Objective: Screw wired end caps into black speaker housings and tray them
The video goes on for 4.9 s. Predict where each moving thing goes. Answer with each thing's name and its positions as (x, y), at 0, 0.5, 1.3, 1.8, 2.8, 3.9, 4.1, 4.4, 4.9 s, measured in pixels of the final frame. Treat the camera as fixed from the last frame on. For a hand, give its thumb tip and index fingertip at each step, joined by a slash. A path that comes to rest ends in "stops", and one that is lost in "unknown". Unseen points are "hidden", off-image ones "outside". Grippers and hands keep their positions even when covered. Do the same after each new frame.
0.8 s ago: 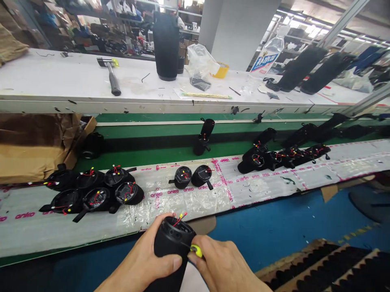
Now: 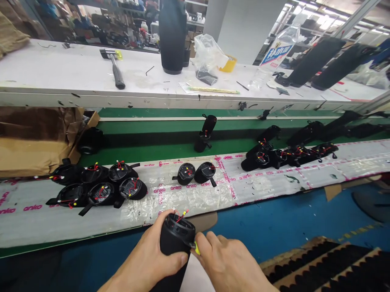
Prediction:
yellow and black utility knife: (196, 248) (210, 236) (218, 226) (187, 243) (180, 238) (171, 236) (169, 235) (178, 238) (181, 241)
black wired speaker housing: (174, 251) (169, 245) (167, 246) (163, 249) (159, 241) (150, 233) (149, 233) (152, 241) (157, 246)
left hand: (181, 252)/(179, 215) (181, 239)/(175, 212) (167, 241)/(176, 211) (171, 238)/(168, 208) (168, 227)/(161, 206) (162, 226)/(146, 205) (161, 225)/(144, 205) (154, 222)/(157, 202) (160, 231)/(168, 208)
right hand: (206, 250)/(198, 247) (201, 237)/(199, 221) (206, 228)/(207, 214) (188, 243)/(187, 242) (179, 241)/(178, 243) (173, 239)/(172, 241) (170, 238)/(170, 240) (174, 236)/(174, 232) (184, 240)/(185, 241)

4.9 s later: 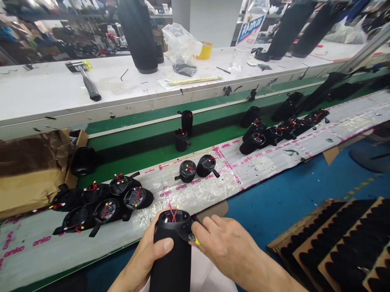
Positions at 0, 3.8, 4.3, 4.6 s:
yellow and black utility knife: (196, 239) (189, 188) (211, 212) (226, 216)
black wired speaker housing: (172, 251) (159, 177) stops
black wired speaker housing: (83, 161) (145, 200) (182, 228) (180, 232)
left hand: (171, 236)/(176, 211) (129, 209)/(147, 184) (183, 230)/(189, 199) (173, 230)/(185, 212)
right hand: (198, 238)/(199, 239) (180, 187)/(182, 182) (211, 212)/(206, 207) (219, 217)/(213, 210)

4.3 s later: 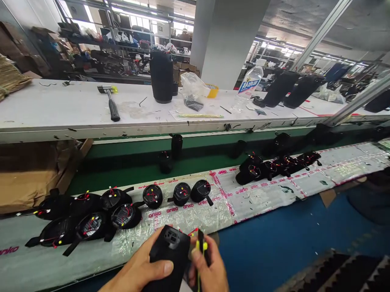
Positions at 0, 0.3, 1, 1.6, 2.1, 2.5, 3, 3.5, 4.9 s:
yellow and black utility knife: (200, 245) (216, 252) (187, 263) (184, 266) (184, 270) (181, 271) (183, 260) (195, 248) (183, 269)
black wired speaker housing: (168, 260) (166, 265) (162, 270) (159, 273) (160, 275) (158, 272) (158, 270) (166, 271) (160, 275)
left hand: (171, 262)/(180, 227) (160, 261)/(174, 241) (163, 261)/(170, 240) (165, 263)/(170, 242) (171, 266)/(168, 241) (167, 268)/(163, 240) (157, 257)/(166, 251) (165, 250)/(167, 229) (169, 270)/(169, 229)
right hand: (201, 246)/(196, 238) (208, 252)/(203, 243) (181, 266)/(183, 247) (185, 269)/(184, 264) (197, 275)/(190, 274) (195, 276)/(187, 271) (179, 265)/(187, 257) (178, 254)/(184, 245) (197, 279)/(192, 265)

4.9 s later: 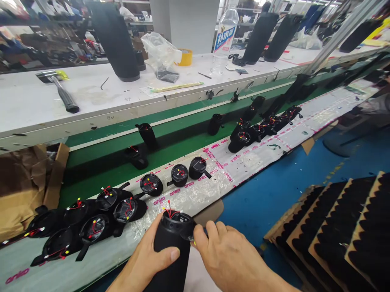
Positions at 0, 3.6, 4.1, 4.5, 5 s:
black wired speaker housing: (171, 251) hidden hidden (162, 200) (162, 200)
black wired speaker housing: (136, 157) (170, 225) (171, 223) (164, 239) (170, 252)
left hand: (178, 245)/(171, 210) (164, 211)/(168, 198) (156, 212)/(151, 189) (163, 222)/(164, 200) (174, 247)/(174, 204)

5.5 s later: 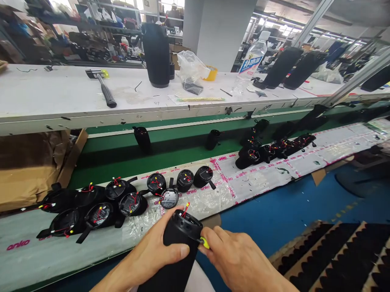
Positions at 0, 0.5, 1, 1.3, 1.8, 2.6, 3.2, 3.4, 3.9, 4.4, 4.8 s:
yellow and black utility knife: (205, 243) (207, 247) (204, 240) (201, 241) (200, 243) (201, 241) (205, 242) (199, 243) (202, 244) (201, 240) (193, 242)
black wired speaker housing: (177, 250) (180, 252) (179, 250) (180, 248) (179, 251) (170, 253) (171, 252) (170, 253) (171, 252) (164, 252) (165, 250)
left hand: (188, 248)/(188, 210) (189, 253)/(184, 212) (189, 248)/(186, 212) (187, 251)/(182, 209) (188, 249)/(178, 209) (174, 243)/(184, 212) (176, 249)/(183, 208) (177, 252)/(183, 210) (185, 253)/(179, 210) (177, 237)/(177, 210) (178, 241)/(171, 210)
right hand: (206, 243)/(204, 245) (214, 251)/(208, 250) (205, 240)/(205, 244) (204, 239)/(202, 244) (202, 241)/(200, 245) (202, 242)/(201, 247) (205, 245)/(202, 245) (200, 247)/(200, 248) (201, 245)/(201, 247) (201, 242)/(201, 245) (192, 241)/(193, 244)

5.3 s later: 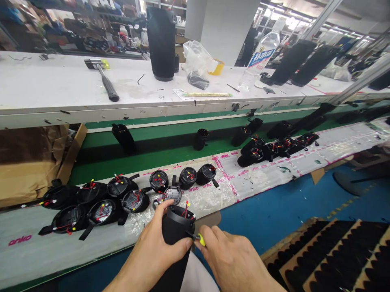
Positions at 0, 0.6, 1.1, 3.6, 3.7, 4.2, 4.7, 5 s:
yellow and black utility knife: (201, 239) (199, 237) (212, 236) (227, 241) (223, 246) (219, 247) (220, 245) (218, 248)
black wired speaker housing: (173, 247) (174, 241) (199, 221) (200, 198) stops
black wired speaker housing: (123, 138) (123, 138) (123, 138) (206, 247) (203, 249) (198, 250) (201, 246) (200, 245)
left hand: (184, 237)/(173, 203) (185, 234)/(172, 203) (200, 239)/(198, 202) (196, 235)/(206, 206) (195, 237)/(203, 207) (188, 239)/(195, 208) (198, 242)/(200, 204) (202, 250)/(195, 205)
right hand: (205, 240)/(203, 244) (201, 241)/(202, 243) (210, 236)/(207, 228) (232, 250)/(223, 241) (229, 250)/(221, 241) (221, 248)/(218, 243) (224, 246)/(219, 240) (226, 246)/(220, 243)

